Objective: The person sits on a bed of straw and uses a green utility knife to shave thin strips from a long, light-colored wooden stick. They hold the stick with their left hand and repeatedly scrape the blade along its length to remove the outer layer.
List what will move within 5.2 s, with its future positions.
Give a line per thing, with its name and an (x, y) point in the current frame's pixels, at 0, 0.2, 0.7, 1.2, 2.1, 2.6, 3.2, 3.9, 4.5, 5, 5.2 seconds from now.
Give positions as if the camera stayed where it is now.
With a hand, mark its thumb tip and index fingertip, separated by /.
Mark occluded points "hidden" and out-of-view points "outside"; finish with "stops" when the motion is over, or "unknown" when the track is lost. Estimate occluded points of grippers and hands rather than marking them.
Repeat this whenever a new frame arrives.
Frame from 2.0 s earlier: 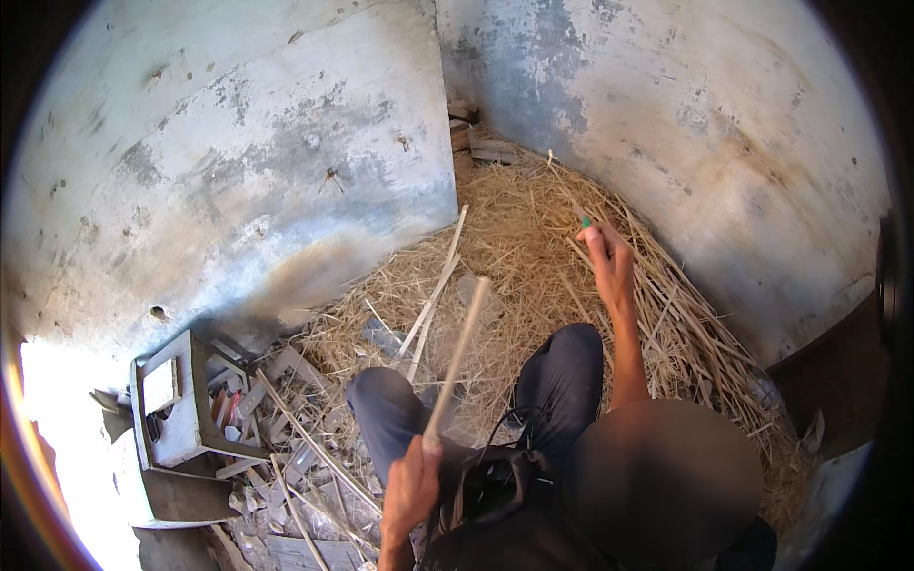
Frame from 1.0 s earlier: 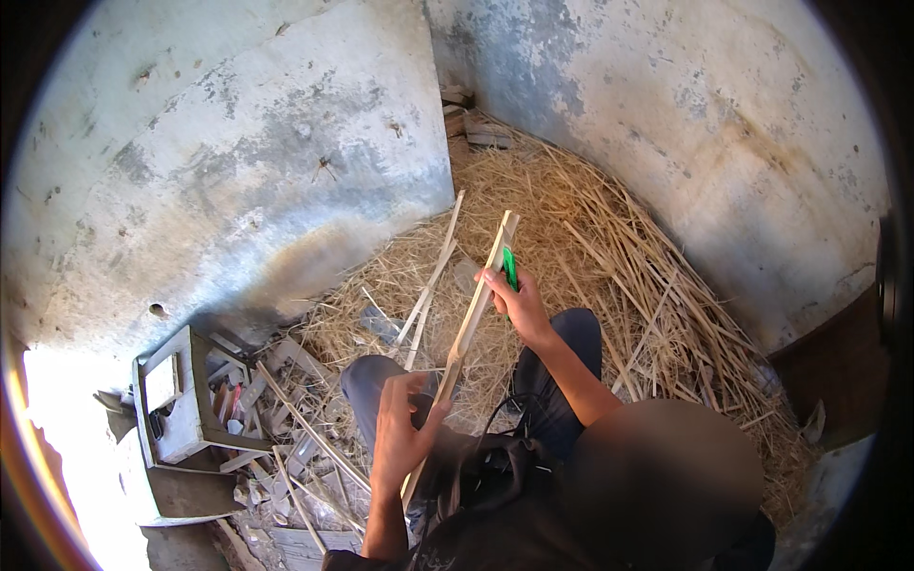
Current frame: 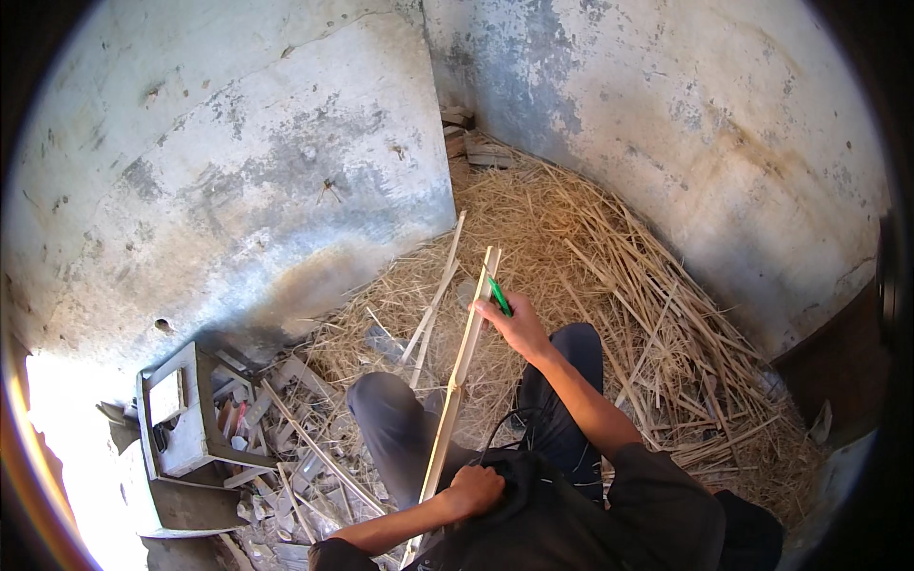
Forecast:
long pale bamboo stick: (456, 385) (457, 386) (459, 388) (450, 396) (448, 385) (451, 396) (446, 383) (445, 397) (447, 427) (443, 411) (451, 406)
green utility knife: (498, 294) (499, 295) (504, 294) (509, 307) (484, 368) (526, 303) (489, 373) (491, 360) (546, 282) (520, 344) (501, 360)
left hand: (499, 501)/(486, 493) (501, 499)/(487, 490) (508, 478)/(485, 472) (447, 401)/(454, 420) (441, 393)/(453, 418) (441, 404)/(459, 428) (436, 393)/(446, 418) (435, 406)/(447, 430) (440, 433)/(449, 459) (435, 418)/(444, 441) (442, 415)/(449, 440)
right hand: (477, 302)/(473, 311) (477, 305)/(475, 313) (481, 305)/(473, 308) (489, 318)/(481, 304) (475, 385)/(478, 350) (517, 312)/(523, 289) (481, 386)/(483, 357) (487, 371)/(488, 344) (537, 287)/(541, 272) (508, 354)/(509, 334) (492, 371)/(498, 348)

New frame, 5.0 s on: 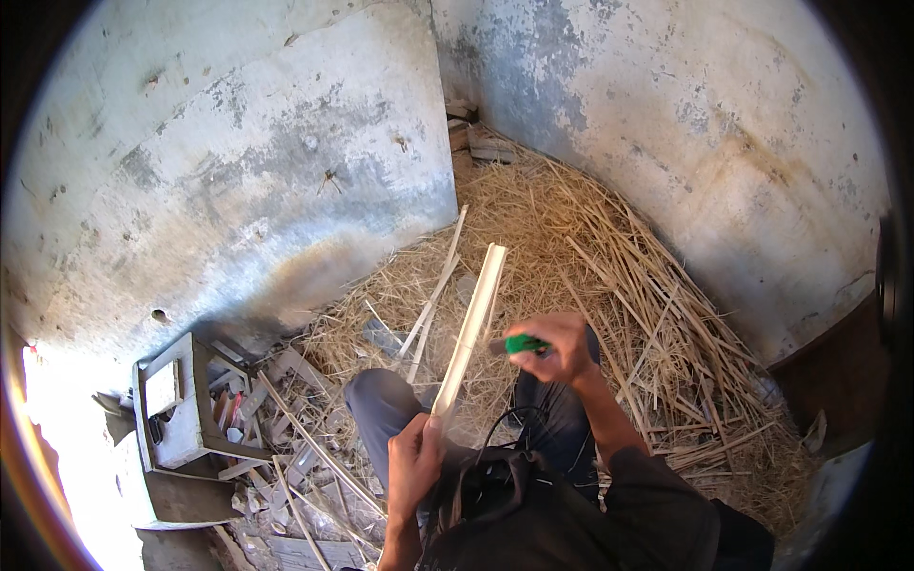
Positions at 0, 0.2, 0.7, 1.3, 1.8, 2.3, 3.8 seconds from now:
long pale bamboo stick: (441, 410) (449, 405) (452, 411) (448, 418) (446, 431) (416, 420) (438, 432)
green utility knife: (521, 344) (501, 360) (516, 341) (527, 323) (547, 279) (527, 297) (569, 279)
left hand: (433, 417)/(441, 440) (440, 414)/(447, 439) (447, 425)/(450, 444) (441, 429)/(444, 452) (440, 443)/(445, 465) (410, 431)/(416, 448) (428, 440)/(434, 465)
right hand: (509, 354)/(510, 333) (492, 372)/(499, 348) (505, 351)/(510, 329) (511, 336)/(516, 313) (542, 279)/(543, 265) (515, 306)/(516, 291) (555, 284)/(557, 272)

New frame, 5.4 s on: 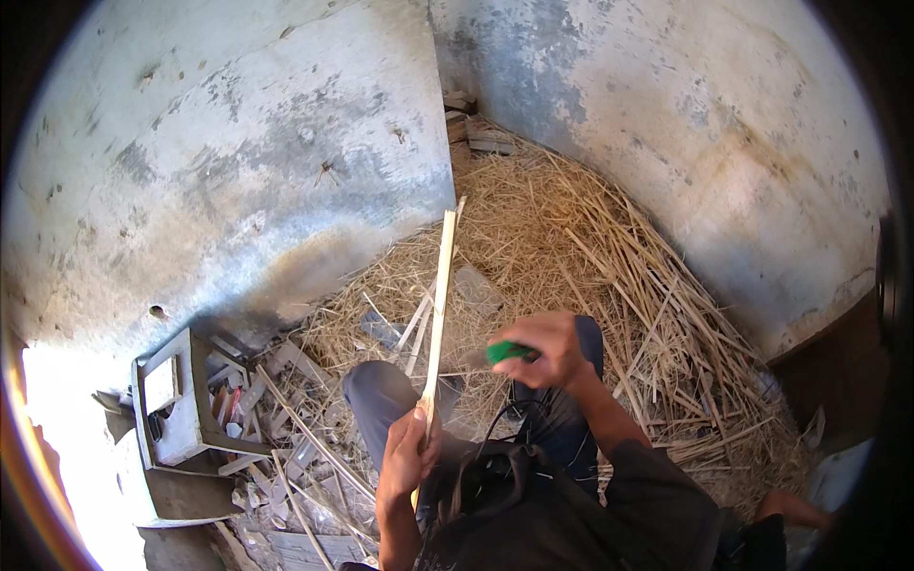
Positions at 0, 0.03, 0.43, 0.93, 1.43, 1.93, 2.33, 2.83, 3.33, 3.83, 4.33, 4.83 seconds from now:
long pale bamboo stick: (428, 397) (430, 396) (441, 394) (440, 395) (450, 434) (428, 352) (440, 323) (424, 314) stops
green utility knife: (506, 353) (494, 363) (481, 367) (484, 358) (565, 234) (516, 243) (485, 267) (448, 263) (452, 270) (451, 265) (465, 257) (453, 273)
left hand: (418, 407)/(436, 435) (417, 405)/(437, 432) (428, 398)/(448, 424) (426, 402)/(446, 429) (439, 435)/(450, 459) (427, 358)/(437, 372) (439, 295)/(453, 309) (418, 286)/(435, 301) (445, 305)/(442, 305) (438, 313)/(437, 318) (441, 319)/(436, 323) (439, 320)/(437, 326)
right hand: (493, 364)/(500, 339) (483, 377)/(491, 350) (473, 381)/(482, 353) (475, 378)/(491, 344) (555, 238)/(553, 234) (510, 249)/(507, 251) (482, 274)/(485, 263) (447, 272)/(460, 263) (451, 283)/(461, 269) (451, 268)/(458, 255) (463, 266)/(473, 259) (452, 279)/(466, 270)

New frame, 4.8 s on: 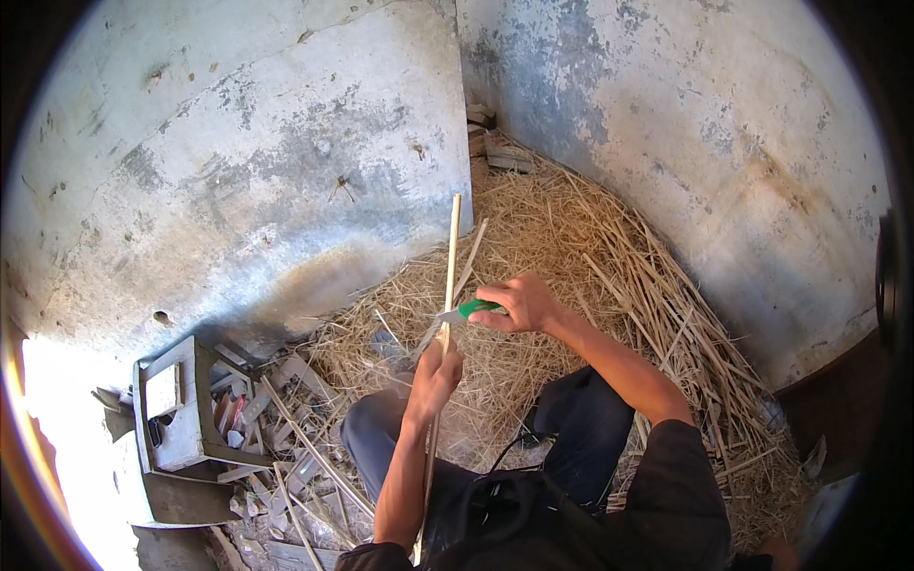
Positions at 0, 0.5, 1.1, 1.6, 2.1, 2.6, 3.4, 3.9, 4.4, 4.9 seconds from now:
long pale bamboo stick: (444, 343) (465, 352) (450, 342) (454, 342) (462, 348) (442, 339) (446, 341) (454, 341) (449, 351) (441, 344)
green utility knife: (474, 307) (538, 213) (477, 308) (491, 278) (561, 210) (476, 305) (493, 266) (524, 205) (521, 240) (471, 314)
left hand: (457, 354)/(454, 360) (478, 363)/(471, 375) (460, 340)/(463, 348) (463, 343)/(462, 366) (472, 352)/(467, 376) (455, 341)/(455, 346) (458, 347)/(454, 343) (466, 344)/(465, 347) (469, 350)/(467, 346) (455, 343)/(455, 332)
right hand: (473, 315)/(487, 303) (531, 217)/(537, 227) (475, 320)/(490, 307) (488, 288)/(504, 279) (555, 211)/(559, 223) (474, 319)/(485, 306) (487, 276)/(501, 267) (517, 211)/(528, 215) (517, 246)/(513, 240) (467, 327)/(473, 311)

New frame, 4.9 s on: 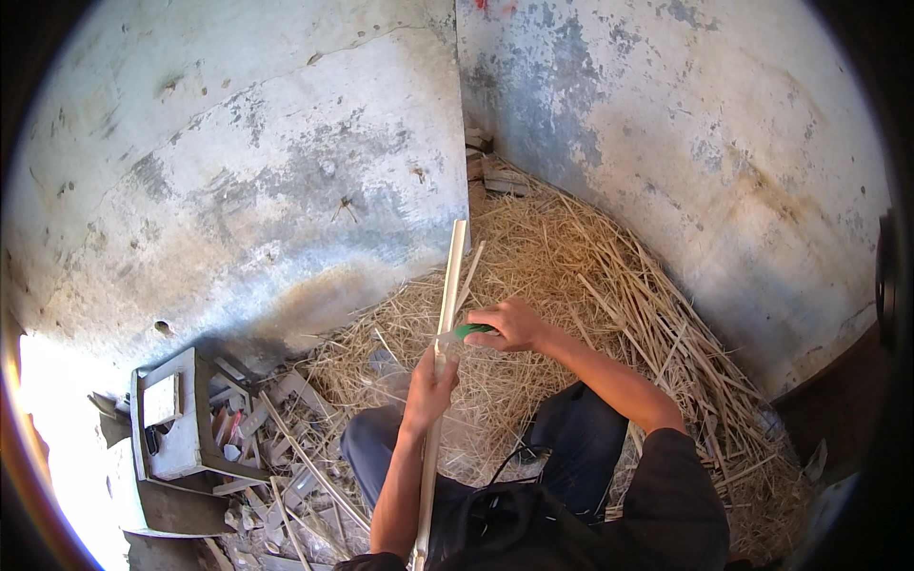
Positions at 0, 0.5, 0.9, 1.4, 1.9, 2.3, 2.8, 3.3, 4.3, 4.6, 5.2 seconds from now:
green utility knife: (470, 330) (469, 323) (481, 284) (509, 277) (461, 341) (463, 318) (494, 257) (515, 264) (463, 330) (468, 319) (515, 242)
left hand: (455, 357)/(454, 347) (454, 356)/(453, 355) (456, 364)/(454, 365) (454, 367)/(456, 381) (459, 367)/(450, 385) (455, 370)/(446, 386) (467, 375)/(454, 387) (468, 374)/(460, 383) (452, 366)/(450, 378) (453, 366)/(451, 377) (467, 374)/(461, 382)
right hand: (467, 342)/(472, 327) (465, 336)/(473, 319) (477, 298)/(482, 286) (504, 283)/(505, 278) (457, 352)/(463, 334) (459, 332)/(470, 319) (484, 266)/(493, 258) (510, 266)/(509, 262) (461, 342)/(467, 328) (467, 324)/(472, 314) (512, 247)/(518, 239)

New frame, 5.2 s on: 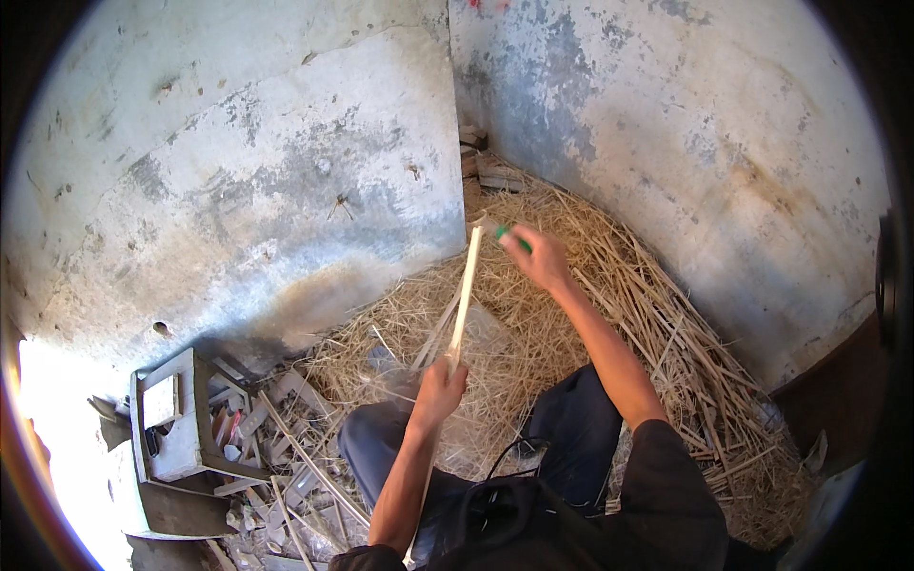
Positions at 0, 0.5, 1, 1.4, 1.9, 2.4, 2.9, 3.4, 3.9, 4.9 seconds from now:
long pale bamboo stick: (453, 358) (440, 358) (435, 356) (433, 357) (433, 357) (435, 357) (436, 353) (446, 361) (454, 361) (437, 360)
green utility knife: (508, 236) (499, 273) (461, 324) (457, 330) (458, 330) (459, 322) (464, 308) (488, 264) (506, 243) (461, 318)
left hand: (464, 367)/(458, 376) (457, 360)/(454, 366) (452, 357)/(452, 351) (451, 356)/(450, 345) (450, 356)/(449, 346) (450, 355)/(449, 362) (453, 354)/(451, 365) (462, 364)/(454, 378) (468, 365)/(461, 379) (451, 364)/(452, 373)
right hand: (506, 240)/(511, 233) (493, 280)/(492, 271) (458, 337)/(465, 324) (457, 342)/(463, 327) (456, 340)/(464, 328) (457, 336)/(462, 320) (461, 320)/(467, 305) (483, 273)/(489, 263) (499, 254)/(506, 243) (459, 331)/(471, 320)

